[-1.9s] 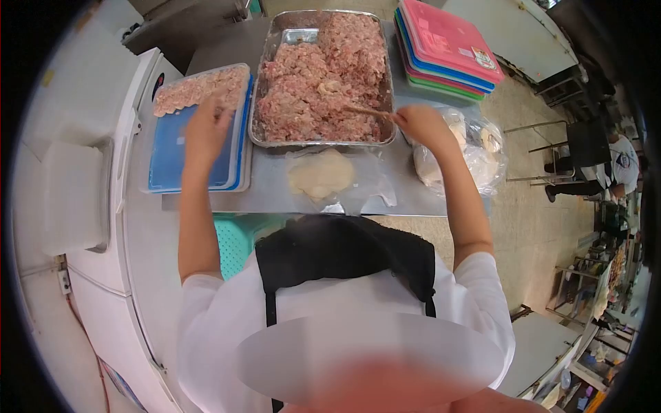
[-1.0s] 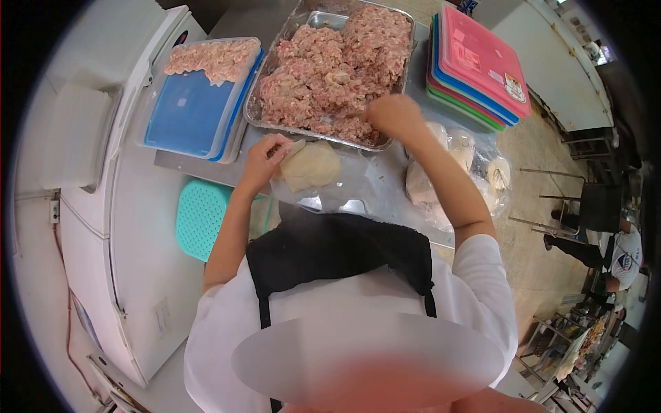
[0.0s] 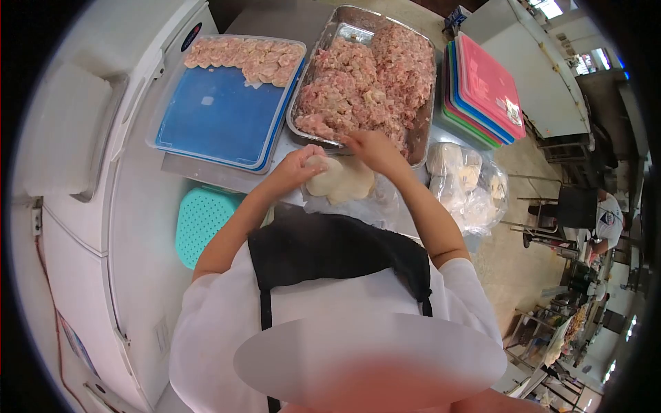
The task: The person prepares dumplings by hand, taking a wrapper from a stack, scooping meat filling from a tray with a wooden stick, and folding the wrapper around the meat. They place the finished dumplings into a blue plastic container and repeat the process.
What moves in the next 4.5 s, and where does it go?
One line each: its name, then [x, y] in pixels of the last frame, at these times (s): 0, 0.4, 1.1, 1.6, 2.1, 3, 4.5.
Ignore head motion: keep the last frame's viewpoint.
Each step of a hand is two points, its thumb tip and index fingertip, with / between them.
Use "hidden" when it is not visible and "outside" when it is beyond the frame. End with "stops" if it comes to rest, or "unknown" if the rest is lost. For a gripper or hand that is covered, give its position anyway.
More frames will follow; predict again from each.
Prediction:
wooden filling stick: [341, 139] [381, 113] [388, 120] [406, 130] [391, 119] [399, 114] [356, 160]
dumpling wrapper / meat dumpling: [323, 165] [360, 97] [356, 99] [376, 114] [364, 111] [329, 114] [229, 73]
left hand: [323, 165]/[329, 160] [338, 75]/[354, 73] [337, 70]/[360, 79] [389, 139]/[398, 115] [371, 127]/[365, 105] [349, 143]/[344, 97] [233, 78]/[230, 45]
right hand: [346, 141]/[352, 145] [388, 121]/[382, 116] [412, 141]/[412, 126] [427, 145]/[416, 134] [416, 137]/[412, 124] [428, 144]/[424, 128] [362, 177]/[366, 167]

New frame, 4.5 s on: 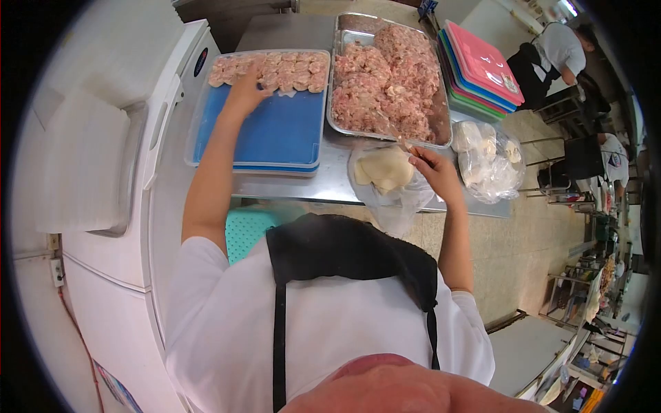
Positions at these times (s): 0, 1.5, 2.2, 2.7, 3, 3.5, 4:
wooden filling stick: [403, 146] hidden [404, 133] stops
dumpling wrapper / meat dumpling: hidden [392, 156] [395, 162] [408, 166] [410, 167] [407, 164] [403, 164]
left hand: [267, 90]/[258, 59] [386, 153]/[383, 150] [388, 157]/[383, 152] [402, 160]/[404, 152] [407, 161]/[411, 157] [391, 124]/[389, 116] [400, 174]/[399, 168]
right hand: [413, 159]/[411, 151] [435, 145]/[437, 143] [409, 132]/[412, 136] [419, 136]/[422, 140] [427, 136]/[430, 138] [431, 142]/[436, 141] [417, 135]/[420, 139]

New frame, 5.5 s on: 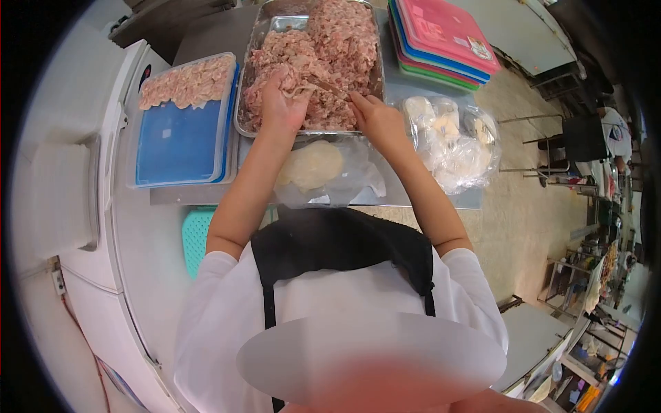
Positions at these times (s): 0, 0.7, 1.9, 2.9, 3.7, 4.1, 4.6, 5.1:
wooden filling stick: [335, 90] [330, 93] [349, 94] [293, 111] [300, 150] [353, 150] [334, 123] [342, 100]
dumpling wrapper / meat dumpling: [296, 84] [297, 89] [311, 93] [245, 121] [158, 123] [165, 108] hidden hidden
left hand: [276, 67]/[292, 61] [263, 64]/[293, 63] [328, 109]/[332, 80] [263, 137]/[256, 117] [166, 133]/[157, 111] [175, 108]/[157, 85] [170, 113]/[160, 95] [310, 175]/[312, 161]
right hand: [355, 106]/[355, 100] [366, 108]/[361, 94] [381, 102]/[369, 94] [328, 118]/[327, 103] [305, 166]/[309, 155] [358, 185]/[357, 176] [360, 129]/[369, 131] [363, 103]/[370, 103]

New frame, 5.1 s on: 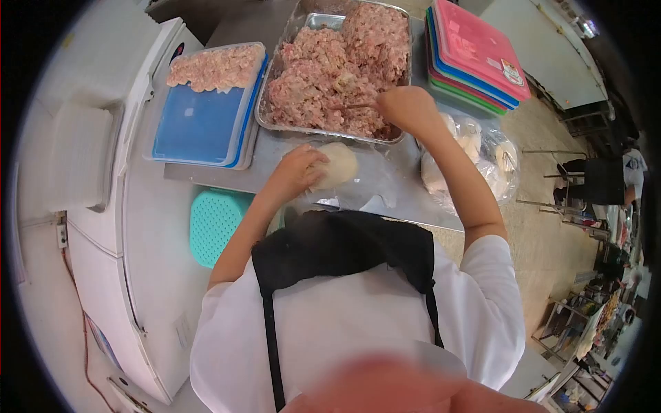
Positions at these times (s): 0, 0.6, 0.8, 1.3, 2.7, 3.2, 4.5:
wooden filling stick: [364, 105] [342, 119] [336, 122] [327, 94] [373, 84] [379, 84] [324, 141]
dumpling wrapper / meat dumpling: [335, 163] [315, 142] [317, 149] [300, 77] [315, 90] [313, 88] [176, 96]
left hand: [321, 175]/[324, 161] [309, 143]/[313, 136] [310, 143]/[315, 137] [259, 60]/[300, 56] [331, 99]/[324, 85] [333, 100]/[321, 74] [183, 105]/[173, 85]
right hand: [384, 111]/[391, 112] [339, 120]/[348, 121] [343, 125]/[350, 128] [336, 105]/[339, 95] [389, 97]/[384, 84] [403, 102]/[396, 90] [328, 156]/[333, 148]

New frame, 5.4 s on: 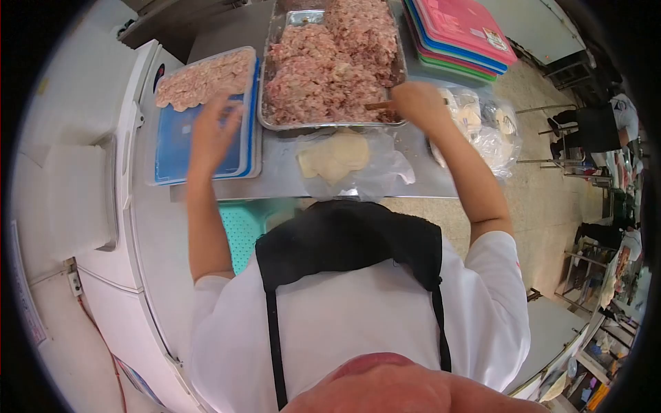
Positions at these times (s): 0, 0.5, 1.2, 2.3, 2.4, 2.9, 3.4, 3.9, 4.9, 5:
wooden filling stick: [382, 105] [390, 109] [402, 116] [402, 116] [402, 116] [402, 116] [402, 116] [402, 116] [396, 111] [393, 116]
dumpling wrapper / meat dumpling: [348, 149] [348, 149] [346, 148] [341, 145] [342, 145] [341, 145] [325, 145] [338, 144] [313, 142] [301, 146]
left hand: [244, 110]/[234, 90] [356, 159]/[353, 145] [337, 140]/[333, 135] [322, 144]/[320, 137] [323, 143]/[320, 137] [324, 145]/[323, 139] [311, 145]/[309, 140] [331, 142]/[328, 137] [310, 138]/[305, 131] [298, 143]/[293, 137]
right hand: [396, 104]/[402, 103] [384, 92]/[384, 92] [419, 84]/[412, 82] [414, 129]/[411, 121] [416, 129]/[413, 121] [415, 132]/[413, 122] [416, 134]/[414, 122] [423, 132]/[422, 119] [405, 108]/[404, 99] [400, 120]/[401, 114]

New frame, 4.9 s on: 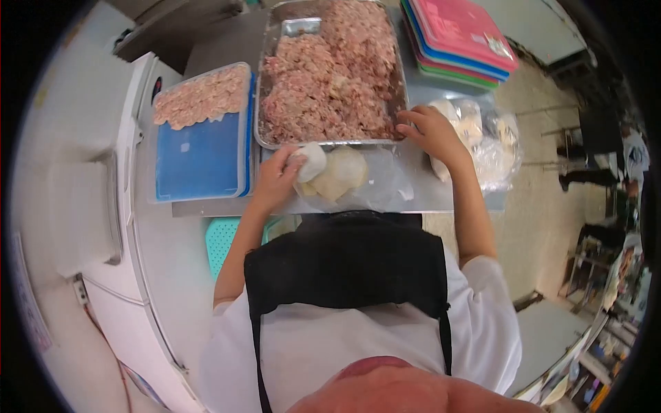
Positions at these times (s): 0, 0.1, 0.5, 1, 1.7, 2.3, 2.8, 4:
wooden filling stick: [393, 130] [391, 133] [365, 136] [374, 134] [371, 100] [394, 77] [400, 79] [379, 92]
dumpling wrapper / meat dumpling: [310, 161] [299, 165] [296, 149] [280, 106] [313, 93] [325, 74] [334, 71] [341, 88]
left hand: [306, 160]/[302, 151] [295, 164]/[289, 158] [288, 142]/[294, 134] [271, 94]/[279, 85] [277, 81]/[307, 68] [305, 63]/[309, 51] [316, 54]/[320, 43] [361, 107]/[360, 84]
right hand: [403, 126]/[402, 116] [398, 137]/[399, 130] [381, 138]/[385, 139] [381, 135]/[388, 136] [396, 112]/[390, 98] [417, 85]/[405, 87] [425, 87]/[410, 86] [414, 107]/[403, 98]

